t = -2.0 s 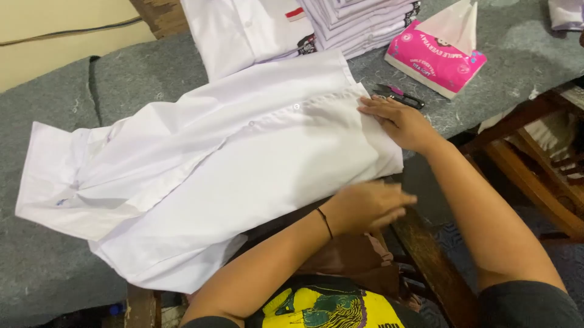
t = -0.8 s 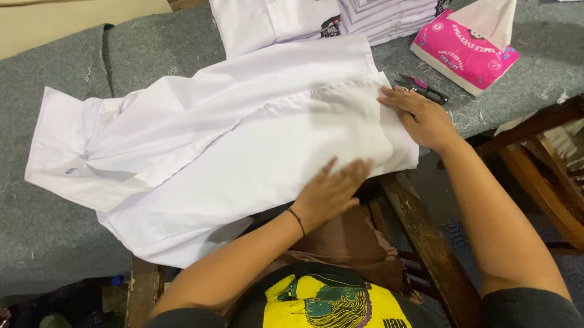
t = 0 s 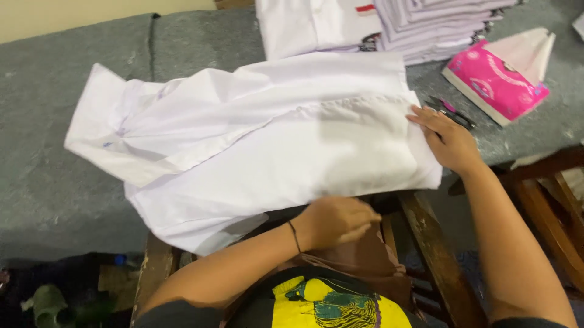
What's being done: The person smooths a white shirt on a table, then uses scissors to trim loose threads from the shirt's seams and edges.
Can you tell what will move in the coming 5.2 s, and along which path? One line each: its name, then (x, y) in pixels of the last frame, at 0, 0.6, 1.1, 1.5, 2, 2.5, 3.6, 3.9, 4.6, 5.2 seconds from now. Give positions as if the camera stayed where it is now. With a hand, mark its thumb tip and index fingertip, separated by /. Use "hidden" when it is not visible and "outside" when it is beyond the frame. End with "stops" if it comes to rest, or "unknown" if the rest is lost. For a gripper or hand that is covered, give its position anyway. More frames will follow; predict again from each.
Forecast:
left hand: (369, 228)/(373, 220) (203, 163)/(185, 134) (189, 160)/(185, 138) (189, 157)/(187, 137) (192, 158)/(188, 139) (193, 158)/(188, 136) (194, 157)/(190, 138) (195, 158)/(191, 139) (196, 157)/(191, 138) (129, 166)/(121, 161)
right hand: (425, 129)/(409, 118) (385, 123)/(378, 115) (185, 177)/(195, 145) (238, 158)/(248, 128) (332, 151)/(349, 123) (432, 139)/(430, 126) (334, 141)/(349, 114) (392, 140)/(411, 119) (315, 160)/(322, 128) (402, 135)/(408, 124)

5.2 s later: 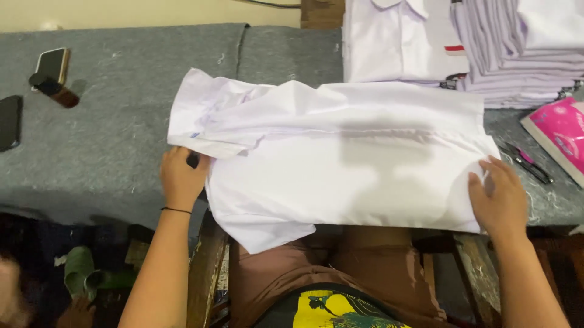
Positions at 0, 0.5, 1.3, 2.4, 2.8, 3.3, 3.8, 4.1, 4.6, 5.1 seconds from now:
left hand: (208, 153)/(201, 148) (184, 151)/(152, 125) (184, 146)/(167, 129) (194, 156)/(171, 150) (202, 154)/(177, 149) (190, 157)/(176, 152) (213, 172)/(182, 155) (190, 152)/(184, 142) (200, 193)/(205, 194) (196, 200)/(189, 210)
right hand: (475, 176)/(481, 165) (492, 174)/(504, 165) (494, 162)/(501, 166) (481, 140)/(491, 142) (480, 143)/(488, 143) (478, 144)/(491, 153) (478, 143)/(493, 157) (485, 138)/(499, 151) (480, 162)/(499, 165) (488, 166)/(499, 171)

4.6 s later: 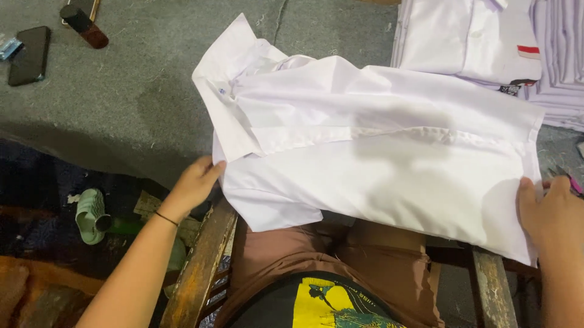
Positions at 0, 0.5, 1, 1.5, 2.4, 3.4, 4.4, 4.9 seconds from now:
white short-sleeved shirt: (370, 146) (370, 147) (371, 149) (376, 150) (383, 143) (380, 144) (374, 141) (373, 142)
left hand: (223, 161)/(226, 162) (218, 167)/(209, 176) (218, 165)/(208, 163) (217, 158)/(211, 162) (245, 97)/(221, 99) (287, 127)/(277, 101) (348, 156)/(344, 127) (300, 151)/(288, 122)
right hand: (526, 181)/(547, 188) (535, 187)/(546, 194) (532, 193)/(542, 213) (532, 203)/(541, 225) (483, 164)/(484, 159) (435, 168)/(449, 141) (426, 168)/(445, 140) (499, 178)/(533, 161)

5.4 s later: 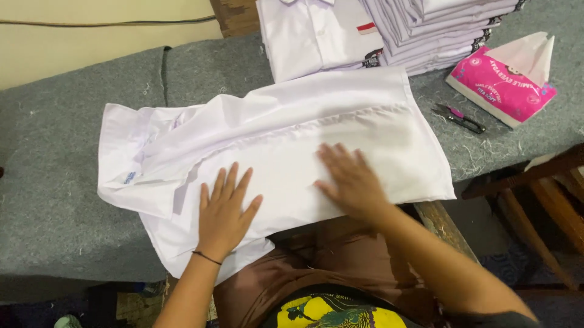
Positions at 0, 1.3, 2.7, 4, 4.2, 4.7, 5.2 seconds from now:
white short-sleeved shirt: (274, 159) (277, 163) (286, 172) (253, 182) (262, 186) (287, 198) (277, 194)
left hand: (261, 199)/(251, 172) (179, 231)/(172, 219) (89, 196)/(80, 185) (56, 174)/(50, 175) (73, 236)/(79, 224) (158, 207)/(162, 202) (213, 162)/(209, 164)
right hand: (317, 184)/(319, 150) (411, 210)/(396, 177) (412, 93)/(409, 82) (386, 81)/(379, 71) (432, 104)/(427, 99) (397, 204)/(402, 206) (391, 189)/(398, 185)

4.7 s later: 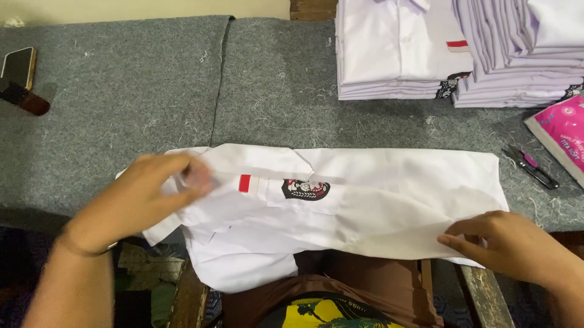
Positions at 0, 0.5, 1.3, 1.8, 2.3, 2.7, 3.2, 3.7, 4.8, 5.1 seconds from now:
white short-sleeved shirt: (324, 205) (319, 201) (327, 159) (325, 169) (328, 171) (328, 175) (330, 173) (327, 165) (322, 179) (329, 177)
left hand: (209, 192)/(211, 187) (263, 152)/(256, 153) (196, 14)/(193, 26) (230, 180)/(231, 142) (154, 162)/(174, 159) (129, 186)/(154, 184) (174, 148)/(177, 127) (192, 96)/(182, 105) (186, 203)/(162, 200) (174, 182)/(151, 178)
right hand: (446, 244)/(449, 246) (441, 226)/(449, 223) (510, 86)/(517, 84) (475, 182)/(481, 136) (445, 139)/(434, 135) (467, 103)/(462, 82) (459, 128)/(486, 89) (485, 62)/(493, 64) (476, 160)/(486, 176) (491, 174)/(508, 200)

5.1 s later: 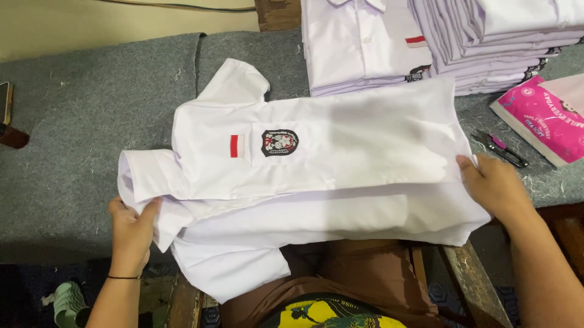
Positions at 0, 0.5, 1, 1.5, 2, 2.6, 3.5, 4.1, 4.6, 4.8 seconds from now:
black and pink thread snips: (501, 149) (501, 149) (501, 149) (501, 149) (501, 149) (501, 149) (501, 149) (501, 149) (531, 142) (535, 151)
left hand: (154, 198)/(132, 197) (159, 197)/(117, 174) (167, 207)/(175, 195) (218, 196)/(224, 162) (257, 138)/(244, 119) (246, 137)/(233, 120) stops
right hand: (461, 159)/(480, 182) (468, 185)/(484, 188) (459, 125)/(467, 131) (418, 123)/(425, 102) (319, 141)/(326, 117) (339, 139)/(347, 111) (380, 135)/(390, 105) (496, 127)/(504, 106) (505, 153)/(518, 137) (409, 167)/(406, 146)

